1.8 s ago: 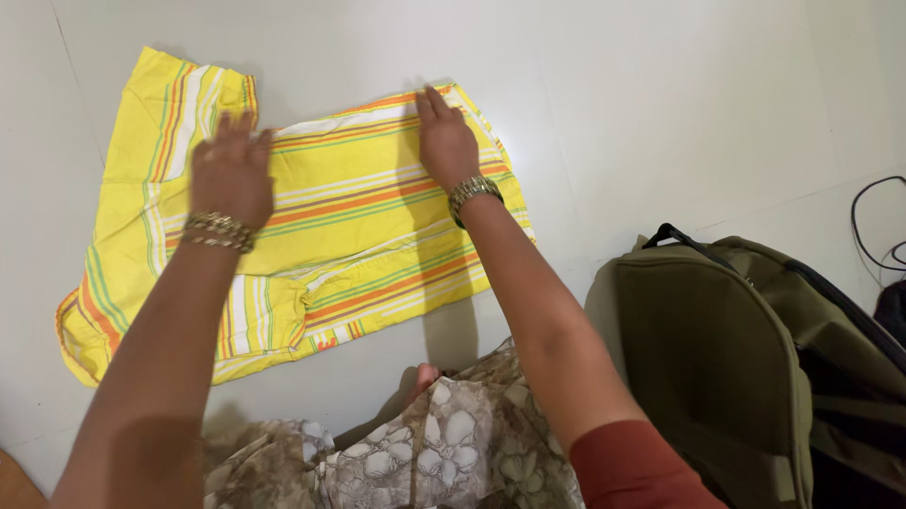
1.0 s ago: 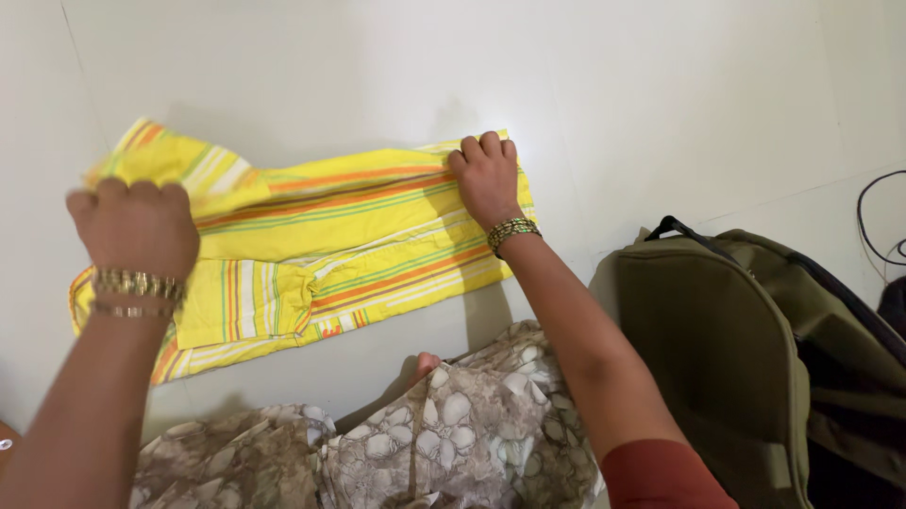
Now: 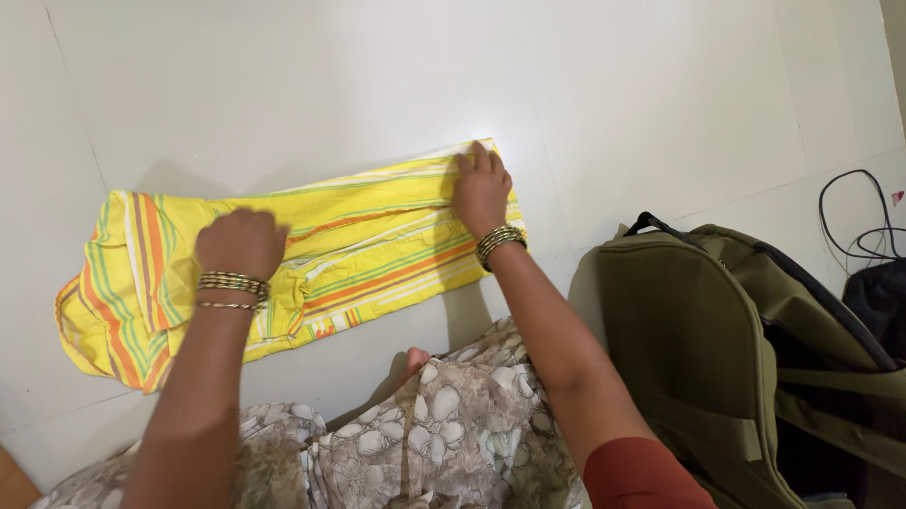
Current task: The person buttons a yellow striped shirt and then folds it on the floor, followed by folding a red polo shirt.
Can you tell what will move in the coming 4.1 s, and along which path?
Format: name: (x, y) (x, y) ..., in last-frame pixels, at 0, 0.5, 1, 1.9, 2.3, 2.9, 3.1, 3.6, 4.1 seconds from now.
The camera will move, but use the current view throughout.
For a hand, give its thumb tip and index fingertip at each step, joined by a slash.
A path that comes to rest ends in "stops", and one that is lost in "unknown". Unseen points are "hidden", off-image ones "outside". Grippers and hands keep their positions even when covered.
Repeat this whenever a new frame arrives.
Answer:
yellow striped shirt: (294, 263) (290, 272) (299, 259) (273, 309) (265, 310) (256, 311) (254, 300) (253, 304) (253, 296)
left hand: (288, 227)/(265, 227) (340, 228)/(308, 188) (288, 237)/(233, 205) (161, 323)/(141, 315) (155, 318)/(135, 313) (135, 267)/(154, 296) (151, 258)/(142, 254) (123, 308)/(118, 278) (171, 331)/(184, 318)
right hand: (460, 180)/(458, 156) (398, 201)/(407, 159) (425, 208)/(442, 170) (264, 348)/(221, 319) (273, 329)/(247, 311) (223, 370)/(188, 369) (223, 369)/(186, 357) (295, 295)/(261, 287) (268, 273)/(258, 265)

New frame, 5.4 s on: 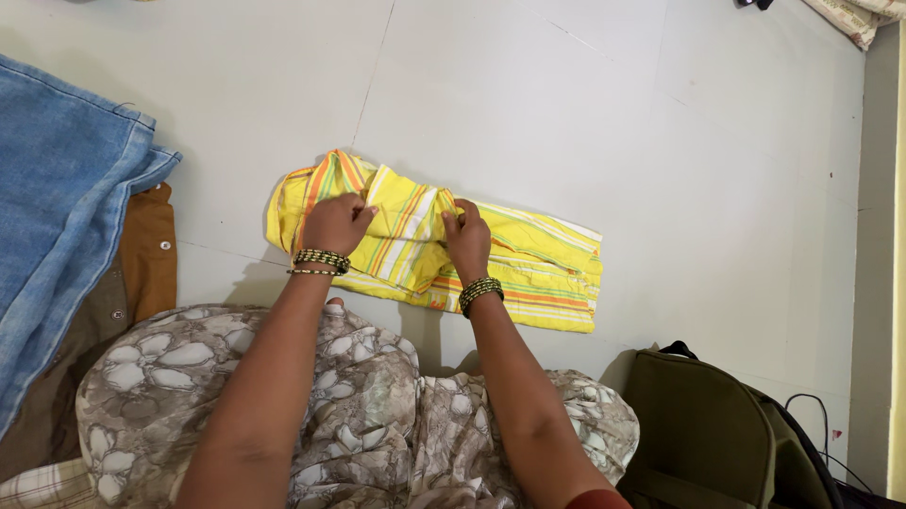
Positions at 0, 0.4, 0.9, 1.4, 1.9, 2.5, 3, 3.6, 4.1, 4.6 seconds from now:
left hand: (375, 210)/(358, 217) (346, 222)/(334, 207) (398, 227)/(399, 190) (393, 218)/(380, 173) (375, 211)/(374, 174) (425, 219)/(426, 171) (449, 276)/(451, 231) (435, 277)/(444, 242) (436, 268)/(442, 246) (433, 283)/(435, 258)
right hand: (445, 214)/(457, 204) (444, 228)/(452, 214) (398, 229)/(408, 199) (453, 228)/(472, 203) (381, 228)/(387, 197) (456, 237)/(471, 206) (588, 270)/(607, 268) (586, 275)/(600, 271) (568, 261)/(587, 251) (484, 260)/(494, 239)

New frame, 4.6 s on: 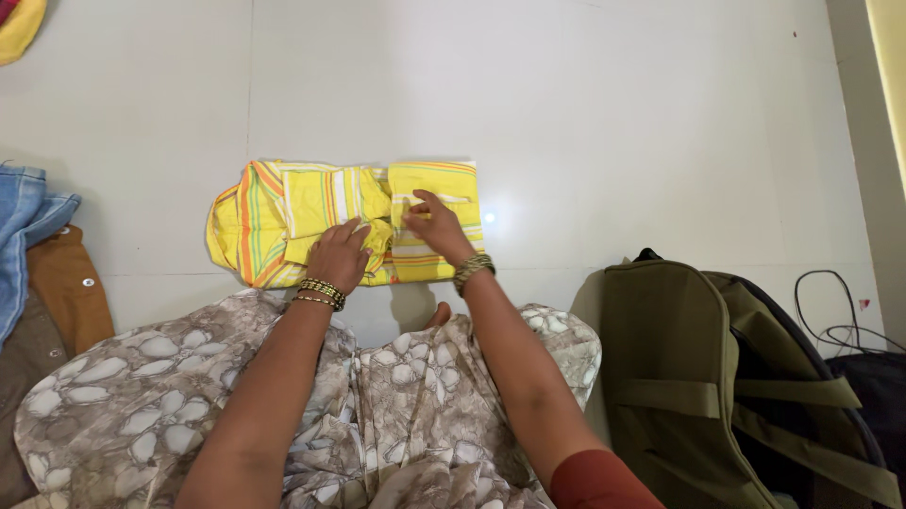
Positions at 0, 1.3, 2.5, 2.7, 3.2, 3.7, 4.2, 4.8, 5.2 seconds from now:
yellow striped shirt: (347, 223) (354, 201) (363, 198) (358, 207) (360, 224) (399, 206) (360, 210) (357, 225) (356, 228)
left hand: (369, 252)/(366, 230) (437, 195)/(438, 175) (437, 229)/(438, 194) (413, 231)/(415, 206) (364, 283)/(362, 254) (293, 217)/(281, 212) (315, 236)/(301, 209) (342, 275)/(335, 265) (350, 272)/(347, 266)
right hand: (407, 216)/(415, 196) (448, 187)/(442, 170) (458, 206)/(475, 174) (483, 215)/(502, 189) (472, 214)/(472, 208) (478, 186)/(491, 179) (357, 285)/(360, 245) (379, 266)/(394, 224) (416, 252)/(408, 220)

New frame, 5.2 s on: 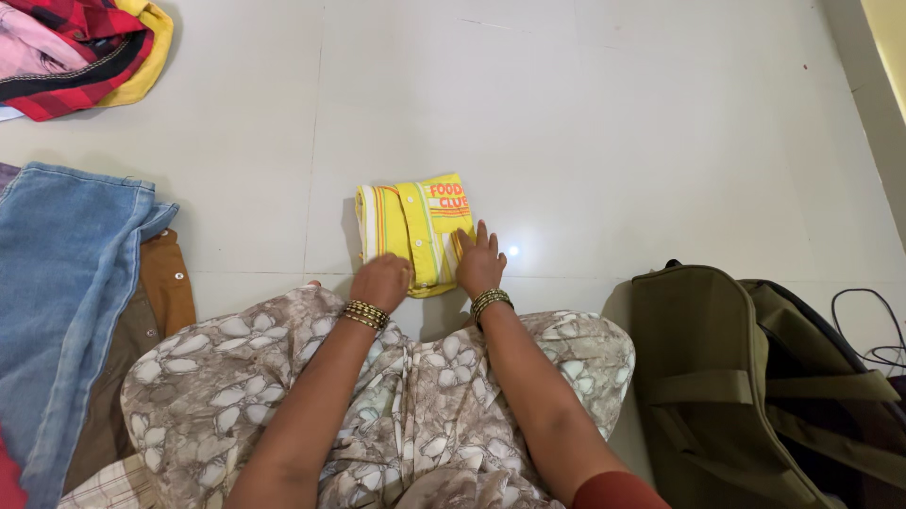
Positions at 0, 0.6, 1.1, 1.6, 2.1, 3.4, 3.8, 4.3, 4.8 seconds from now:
yellow striped shirt: (415, 235) (416, 233) (416, 224) (415, 220) (409, 233) (414, 217) (411, 216) stops
left hand: (410, 272)/(407, 269) (360, 227)/(361, 231) (369, 179)/(363, 199) (392, 209)/(381, 220) (374, 205)/(367, 221) (397, 205)/(383, 180) (411, 204)/(402, 175) (372, 208)/(347, 182) (407, 243)/(394, 212)
right hand: (467, 259)/(460, 229) (455, 239)/(456, 229) (406, 240)/(400, 220) (405, 192)/(404, 186) (428, 200)/(422, 190) (429, 202)/(422, 187) (414, 202)/(414, 175) (440, 209)/(462, 188) (416, 244)/(427, 217)

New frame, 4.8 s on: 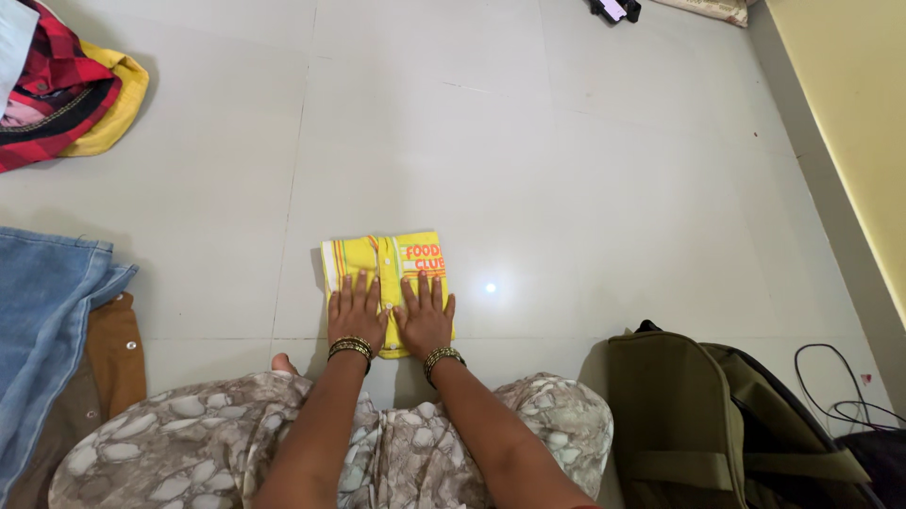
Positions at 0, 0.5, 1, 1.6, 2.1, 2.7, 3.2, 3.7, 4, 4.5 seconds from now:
yellow striped shirt: (388, 293) (388, 293) (388, 293) (388, 293) (388, 293) (388, 293) (388, 293) (388, 293) (388, 293) (402, 261)
left hand: (387, 309)/(374, 276) (370, 304)/(362, 272) (373, 327)/(379, 294) (374, 324)/(379, 289) (380, 330)/(375, 295) (379, 300)/(364, 267) (381, 282)/(350, 257) (392, 257)/(359, 233) (361, 272)/(326, 250) (373, 311)/(363, 278)
right hand: (397, 309)/(408, 280) (406, 318)/(417, 282) (385, 335)/(389, 296) (381, 327)/(389, 292) (382, 337)/(386, 301) (415, 299)/(428, 272) (428, 266)/(448, 244) (413, 250)/(427, 225) (431, 265)/(453, 241) (396, 319)/(389, 287)

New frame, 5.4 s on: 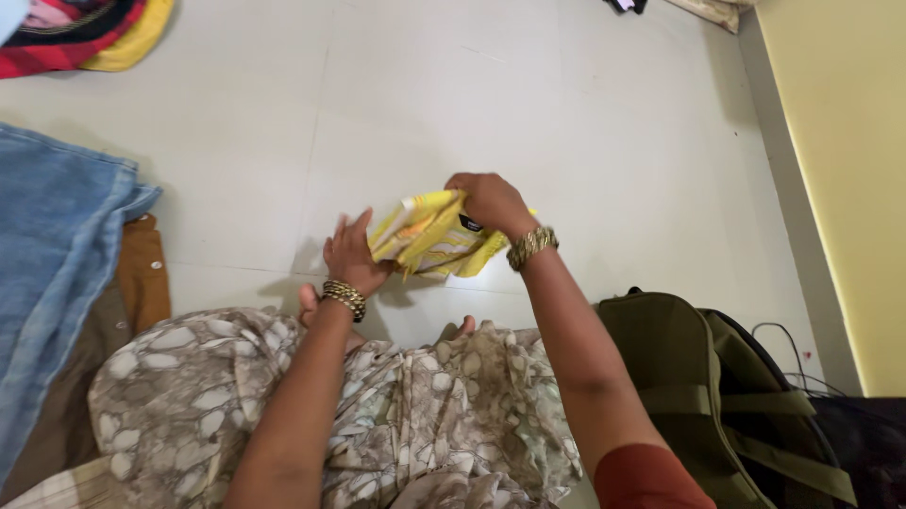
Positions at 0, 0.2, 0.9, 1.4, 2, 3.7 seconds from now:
yellow striped shirt: (436, 235) (428, 227) (401, 227) (399, 219) (399, 218) (898, 362)
left hand: (392, 263)/(373, 215) (383, 257)/(364, 234) (392, 240)/(382, 220) (384, 235)/(384, 230) (371, 242)/(364, 206) (398, 270)/(396, 263)
right hand: (468, 200)/(450, 194) (468, 171)/(454, 149) (428, 252)/(434, 234) (411, 241)/(413, 230) (412, 232)/(426, 208) (864, 388)/(904, 394)

